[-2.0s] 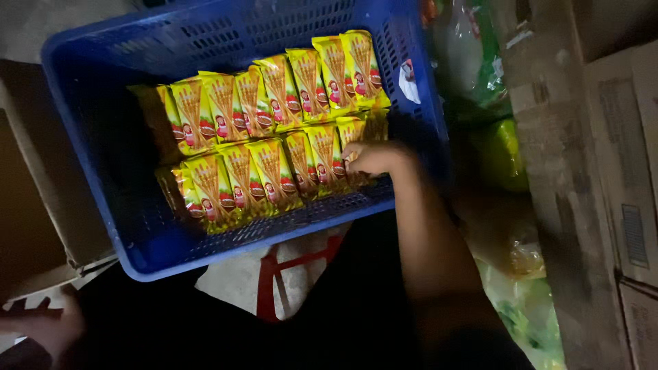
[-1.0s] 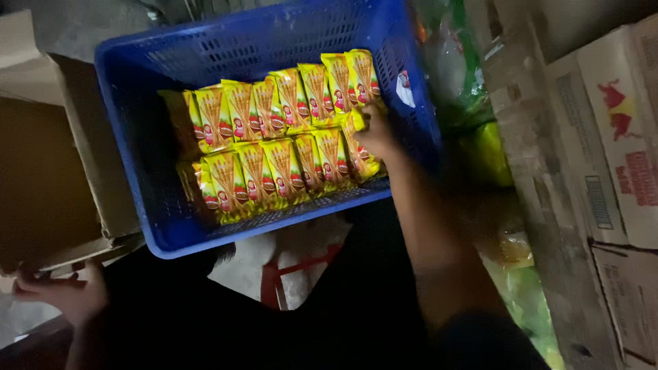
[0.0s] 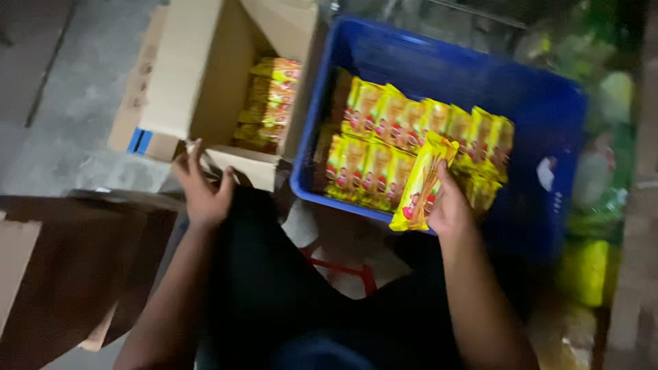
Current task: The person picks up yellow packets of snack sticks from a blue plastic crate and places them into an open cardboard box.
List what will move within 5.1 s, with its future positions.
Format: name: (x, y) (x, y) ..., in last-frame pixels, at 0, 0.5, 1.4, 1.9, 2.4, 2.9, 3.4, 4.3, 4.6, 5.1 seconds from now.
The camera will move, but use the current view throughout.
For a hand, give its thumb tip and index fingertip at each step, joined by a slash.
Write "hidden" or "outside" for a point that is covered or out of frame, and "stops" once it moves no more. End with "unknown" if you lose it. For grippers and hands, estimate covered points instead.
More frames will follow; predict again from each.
yellow snack stick packet: (424, 183) (321, 69) hidden hidden (277, 151) (277, 150) (229, 108) hidden hidden hidden
open cardboard box: (245, 82) (245, 82) (262, 79) (262, 84) (269, 84) (270, 87) (268, 97) (252, 76) (247, 83) (247, 83)
left hand: (229, 172)/(201, 146) (174, 91)/(169, 90) (208, 94)/(214, 87) (206, 94)/(212, 87) (203, 94)/(215, 87) (205, 94)/(214, 87) (203, 96)/(210, 90) (227, 179)/(191, 154) (230, 174)/(189, 149) (226, 171)/(185, 148)
right hand: (445, 159)/(435, 161) (324, 60)/(332, 32) (264, 146)/(280, 151) (264, 157)/(278, 164) (249, 150)/(242, 153) (271, 149)/(275, 153) (264, 72)/(253, 72) (468, 191)/(464, 196) (453, 186)/(450, 181) (395, 193)/(419, 169)

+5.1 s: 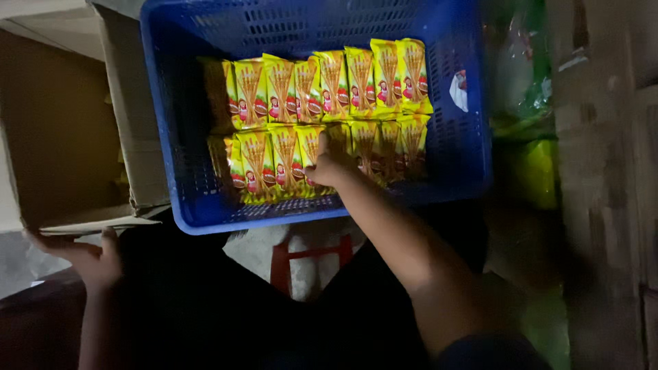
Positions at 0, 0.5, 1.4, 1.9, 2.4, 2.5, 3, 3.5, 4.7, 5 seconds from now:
yellow snack stick packet: (313, 156) (326, 146) (7, 131) (157, 164) hidden hidden hidden hidden (102, 172) (102, 172)
open cardboard box: (72, 118) (72, 118) (72, 118) (87, 121) (81, 125) (77, 125) (78, 127) (82, 122) (74, 124) (69, 125)
left hand: (107, 231)/(28, 235) (110, 230)/(32, 236) (117, 234)/(47, 226) (95, 233)/(47, 219) (90, 234)/(48, 218) (90, 235)/(45, 219) (90, 234)/(47, 218) (100, 234)/(62, 218) (89, 234)/(61, 221) (88, 233)/(56, 222)
right hand: (305, 174)/(325, 135) (325, 151)/(327, 132) (54, 161)/outside (166, 168)/(141, 147) (192, 178)/(178, 163) (189, 174)/(179, 161) (162, 176)/(157, 152) (169, 184)/(161, 182) (176, 176)/(170, 167) (152, 184)/(135, 184)

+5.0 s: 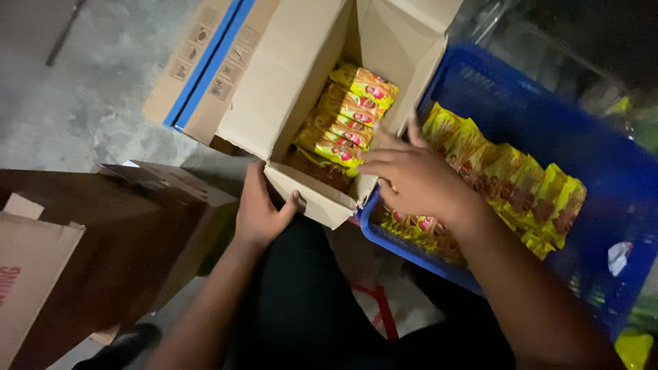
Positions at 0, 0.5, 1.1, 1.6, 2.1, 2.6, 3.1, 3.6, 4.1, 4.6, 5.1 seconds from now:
yellow snack stick packet: hidden hidden hidden hidden hidden hidden (441, 222) (441, 222) (441, 214) (501, 223) (471, 155)
left hand: (299, 193)/(273, 164) (296, 192)/(273, 161) (300, 196)/(270, 140) (299, 195)/(275, 148) (299, 193)/(269, 142) (300, 195)/(276, 152) (288, 196)/(261, 167) (291, 197)/(263, 168) (285, 186)/(246, 161) (290, 183)/(255, 162) (239, 143)/(221, 135)
right hand: (380, 190)/(363, 179) (327, 157)/(339, 144) (331, 147)/(338, 138) (334, 140)/(345, 131) (331, 160)/(333, 163) (340, 109)/(329, 103) (529, 256)/(517, 246) (445, 228)/(450, 224) (437, 220)/(448, 210) (513, 225)/(503, 212) (451, 182)/(487, 142)

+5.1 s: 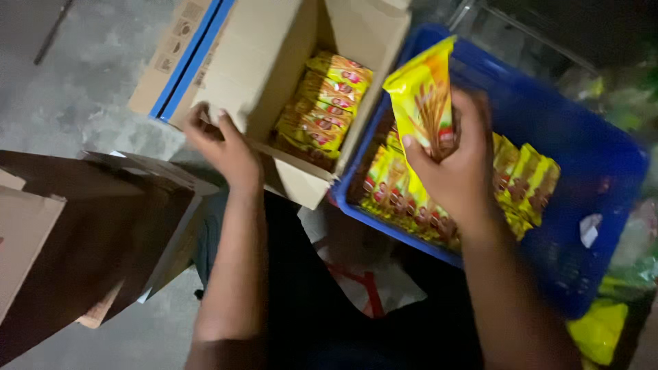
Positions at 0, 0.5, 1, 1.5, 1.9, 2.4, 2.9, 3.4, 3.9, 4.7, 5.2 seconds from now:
yellow snack stick packet: (426, 108) (325, 91) (331, 110) (322, 104) stops
yellow snack stick packet: hidden hidden hidden hidden hidden hidden (485, 229) (485, 229) (481, 228) (487, 230) (399, 69)
open cardboard box: (308, 82) (313, 70) (313, 69) (314, 67) (316, 77) stops
left hand: (219, 117)/(202, 109) (228, 102)/(224, 84) (222, 102)/(223, 82) (219, 98)/(221, 79) (224, 105)/(223, 84) (204, 151)/(167, 117) (292, 174)/(249, 138) (287, 174)/(258, 143) (285, 179)/(258, 143) (281, 169)/(257, 152) (220, 82)/(228, 79)
right hand: (413, 140)/(442, 97) (332, 106)/(327, 83) (314, 89)/(337, 103) (300, 128)/(307, 123) (322, 78)/(309, 70) (482, 244)/(471, 237) (524, 255)/(518, 254) (473, 226)/(494, 210) (461, 234)/(500, 212) (489, 241)/(490, 207) (382, 117)/(422, 58)

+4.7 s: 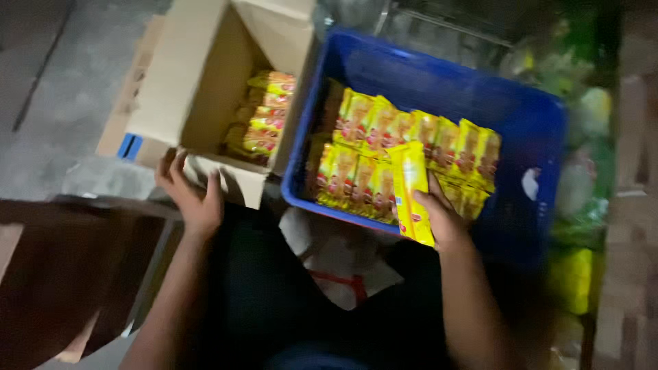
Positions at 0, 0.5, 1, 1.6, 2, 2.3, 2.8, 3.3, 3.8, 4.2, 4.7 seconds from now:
yellow snack stick packet: (412, 193) (278, 60) (258, 81) (272, 86) (274, 81) stops
open cardboard box: (239, 92) (239, 92) (244, 84) (246, 81) (243, 81) (243, 79) (235, 73) (233, 88) stops
left hand: (212, 171)/(184, 158) (150, 107)/(159, 104) (149, 99)/(162, 111) (143, 101)/(161, 116) (143, 102)/(162, 116) (143, 104)/(163, 116) (142, 97)/(160, 112) (147, 102)/(149, 110) (221, 174)/(185, 140) (224, 173)/(190, 148) (222, 172)/(189, 146)
right hand: (417, 204)/(417, 174) (282, 105)/(300, 49) (270, 106)/(271, 75) (278, 111)/(277, 89) (276, 120)/(268, 96) (282, 137)/(269, 109) (272, 136)/(266, 106) (307, 113)/(298, 107) (387, 198)/(383, 193) (345, 187)/(360, 180) (347, 184)/(360, 176)

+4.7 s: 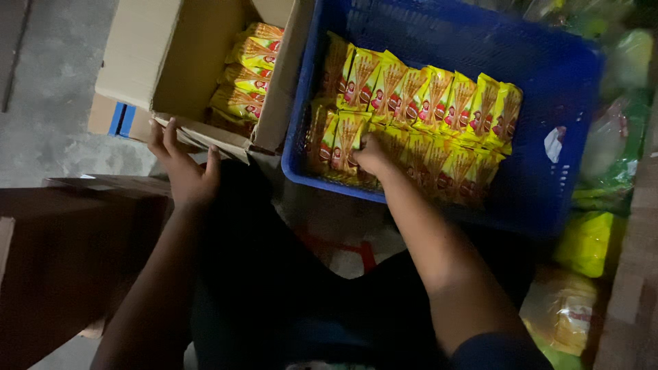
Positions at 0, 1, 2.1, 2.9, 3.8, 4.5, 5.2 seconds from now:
yellow snack stick packet: (349, 142) (383, 131) (260, 24) (290, 39) (283, 40) (263, 36) (263, 36)
open cardboard box: (214, 57) (214, 57) (252, 60) (244, 55) (249, 57) (221, 53) (221, 53)
left hand: (212, 149)/(172, 122) (216, 152)/(175, 124) (178, 83)/(196, 104) (175, 81)/(189, 104) (180, 78)/(201, 97) (120, 98)/(99, 78) (222, 163)/(176, 129)
right hand: (350, 153)/(363, 143) (384, 143)/(389, 124) (277, 42)/(265, 16) (288, 72)/(273, 37) (271, 83)/(265, 58) (376, 167)/(370, 165) (320, 160)/(311, 147)

